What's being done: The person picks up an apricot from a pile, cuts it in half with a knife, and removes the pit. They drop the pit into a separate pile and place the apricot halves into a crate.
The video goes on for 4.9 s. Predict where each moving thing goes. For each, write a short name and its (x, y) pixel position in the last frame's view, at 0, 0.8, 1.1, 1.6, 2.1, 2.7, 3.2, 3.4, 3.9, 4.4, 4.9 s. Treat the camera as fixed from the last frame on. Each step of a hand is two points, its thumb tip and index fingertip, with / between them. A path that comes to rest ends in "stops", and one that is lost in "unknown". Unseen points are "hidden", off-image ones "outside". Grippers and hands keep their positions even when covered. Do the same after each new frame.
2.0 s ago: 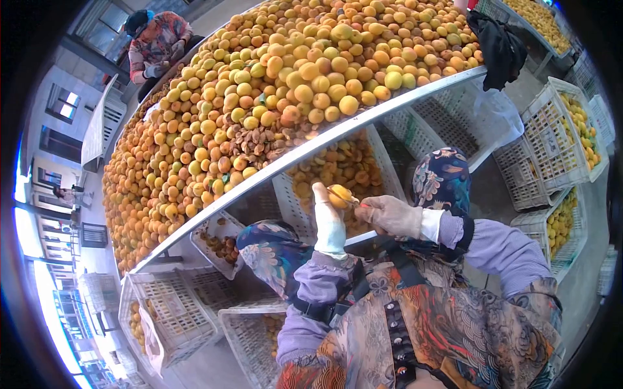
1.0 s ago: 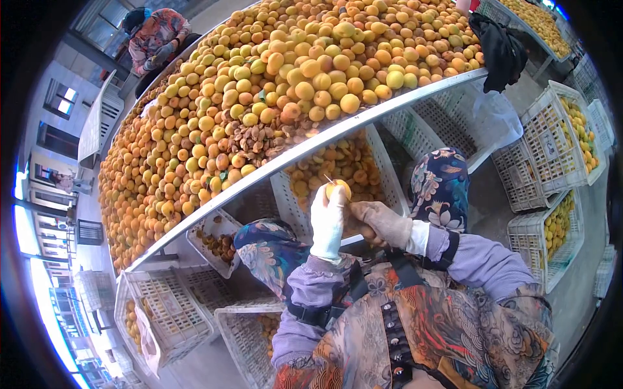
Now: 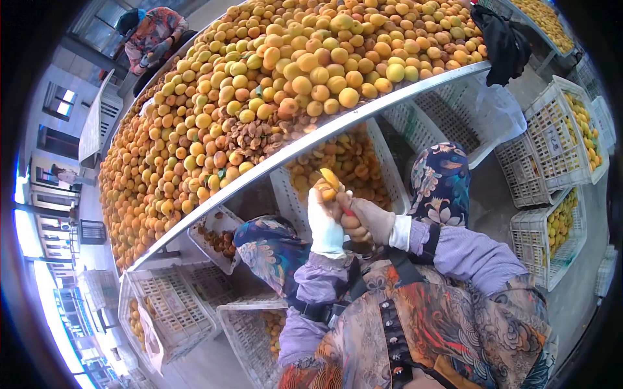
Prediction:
red-handled curved knife: (347, 209) (360, 147) (381, 116) (382, 133) (398, 127) (402, 115) (411, 112) (407, 118) (412, 116) (416, 116) (393, 120)
orange-yellow apricot: (328, 186) (323, 189) (344, 192) (359, 200) (367, 198) (364, 187) (327, 167) (312, 159) (274, 139) (325, 164) hidden
left hand: (310, 190)/(327, 182) (294, 180)/(310, 168) (319, 170)/(347, 171) (342, 170)/(368, 179) (352, 173)/(369, 176) (359, 167)/(365, 162) (257, 129)/(258, 126) (231, 104)/(249, 115) (279, 133)/(279, 131) (334, 167)/(329, 155) (309, 70)/(292, 55)
right hand: (341, 195)/(339, 215) (349, 148)/(345, 163) (366, 116)/(363, 136) (356, 138)/(359, 153) (386, 120)/(388, 138) (389, 107)/(387, 128) (403, 107)/(398, 122) (396, 112)/(393, 127) (398, 111)/(395, 127) (402, 112)/(401, 126) (389, 124)/(386, 128)

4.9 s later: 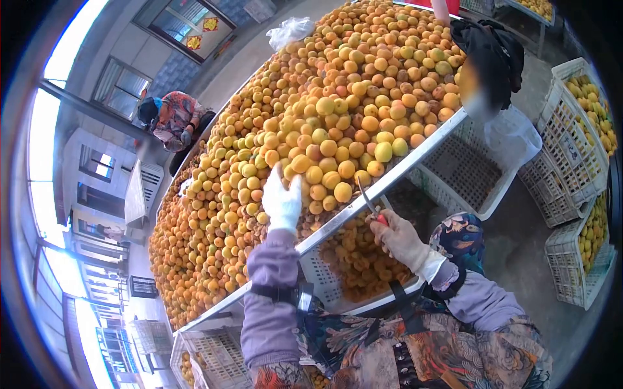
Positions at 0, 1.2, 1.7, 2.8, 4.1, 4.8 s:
red-handled curved knife: (378, 217) (354, 287) (352, 294) (349, 291) (348, 289) (353, 251)
left hand: (298, 179)/(281, 166) (322, 289)/(329, 259) (323, 292)/(335, 266) (325, 277)/(341, 268) (322, 273)/(343, 268) (339, 267)/(339, 265)
right hand: (372, 223)/(373, 224) (357, 288)/(356, 304) (357, 296)/(355, 309) (351, 291)/(353, 305) (351, 291)/(350, 303) (342, 252)/(343, 257)

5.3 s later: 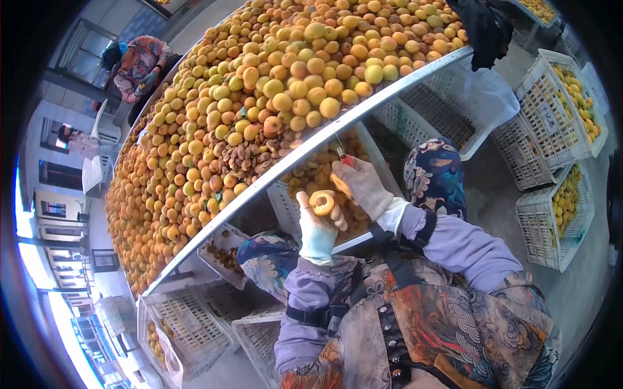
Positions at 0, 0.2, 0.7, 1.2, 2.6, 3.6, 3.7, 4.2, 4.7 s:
red-handled curved knife: (346, 159) (336, 171) (364, 150) (376, 148) (394, 98) (365, 124) (362, 124) (356, 128) (352, 178)
golden apricot: (322, 202) (310, 204) (347, 226) (361, 224) (242, 157) hidden hidden hidden hidden
greenish-yellow apricot: (274, 88) (274, 88) (274, 88) (274, 88) (274, 88) (269, 84) (268, 85) (282, 123) (314, 170)
left hand: (297, 191)/(332, 194) (287, 199)/(321, 193) (325, 201)/(354, 210) (339, 199)/(366, 213) (226, 146)/(251, 148) (281, 84)/(263, 81) (277, 84)/(261, 80) (257, 127)/(276, 113) (294, 174)/(309, 157)
right hand: (335, 163)/(331, 170) (329, 178)/(333, 176) (351, 166)/(348, 187) (358, 156)/(371, 183) (380, 93)/(390, 117) (361, 129)/(360, 129) (360, 130)/(360, 130) (357, 133)/(352, 143) (353, 181)/(355, 193)

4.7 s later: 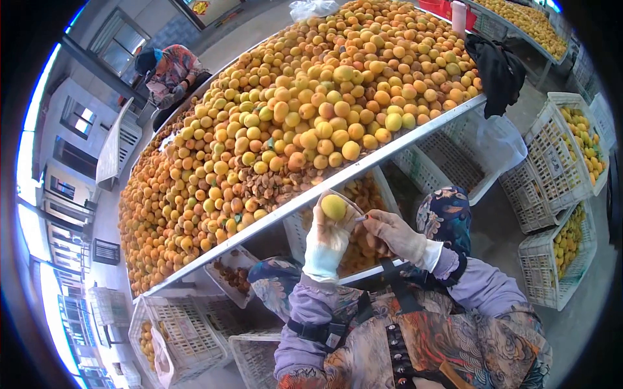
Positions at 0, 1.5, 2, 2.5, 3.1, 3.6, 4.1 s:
red-handled curved knife: (366, 218) (365, 234) (365, 238) (364, 233) (369, 237) (368, 242) (375, 240)
greenish-yellow apricot: (333, 207) (345, 225) (345, 223) (345, 220) (347, 223) (357, 228) (356, 222)
left hand: (314, 209)/(330, 195) (339, 229)/(346, 211) (339, 227)/(346, 212) (341, 224)/(348, 208) (340, 226)/(351, 211) (340, 225)/(363, 220) (339, 219)/(363, 218)
right hand: (366, 221)/(367, 231) (365, 239)/(365, 251) (365, 236)/(364, 254) (366, 237)/(366, 256) (370, 240)/(371, 256) stops

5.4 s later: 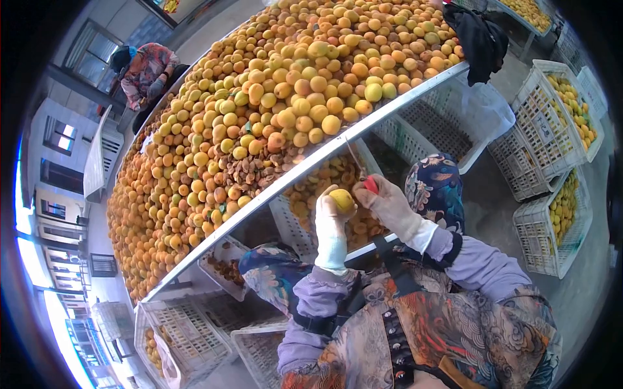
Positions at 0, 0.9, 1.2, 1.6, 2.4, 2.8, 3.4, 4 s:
red-handled curved knife: (368, 181) (346, 197) (357, 188) (340, 191) (367, 179) (354, 202) (367, 166) (389, 129)
greenish-yellow apricot: (341, 202) (345, 210) (340, 219) (325, 227) (355, 236) (363, 242) (363, 235) (277, 190)
left hand: (324, 198)/(336, 190) (319, 203)/(349, 201) (322, 206)/(351, 218) (304, 218)/(336, 214) (327, 216)/(363, 224) (340, 217)/(365, 223) (342, 213)/(367, 224) (267, 179)/(279, 177)
right hand: (358, 192)/(358, 192) (338, 218)/(346, 200) (344, 196)/(347, 197) (337, 200)/(340, 192) (346, 187)/(348, 205) (340, 205)/(341, 217) (353, 167)/(360, 187) (376, 127)/(379, 147)

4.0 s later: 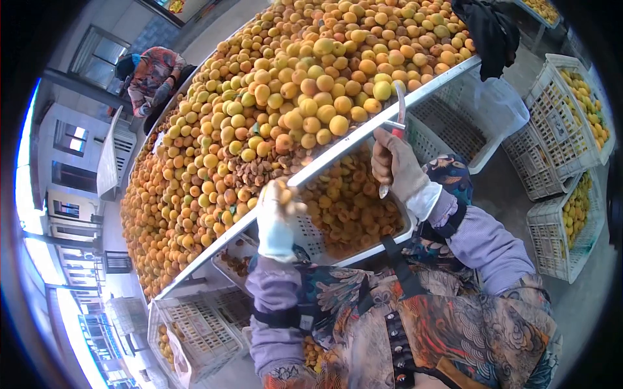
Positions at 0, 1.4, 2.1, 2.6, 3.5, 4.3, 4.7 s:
red-handled curved knife: (396, 131) (365, 163) (372, 157) (378, 154) (357, 221) (354, 225) (353, 224)
greenish-yellow apricot: (283, 195) (325, 195) hidden hidden hidden hidden hidden
golden apricot: (293, 120) (293, 120) (293, 120) (285, 116) (328, 209) stops
left hand: (272, 184)/(285, 182) (303, 187)/(327, 182) (299, 161)/(284, 149) (292, 124)/(277, 110) (327, 219)/(321, 193) (332, 219)/(329, 195) (318, 214)/(340, 197)
right hand: (382, 129)/(386, 151) (352, 170)/(351, 179) (366, 164)/(366, 163) (375, 159)/(372, 166) (356, 225)/(360, 238) (353, 230)/(357, 241) (351, 231)/(346, 234)

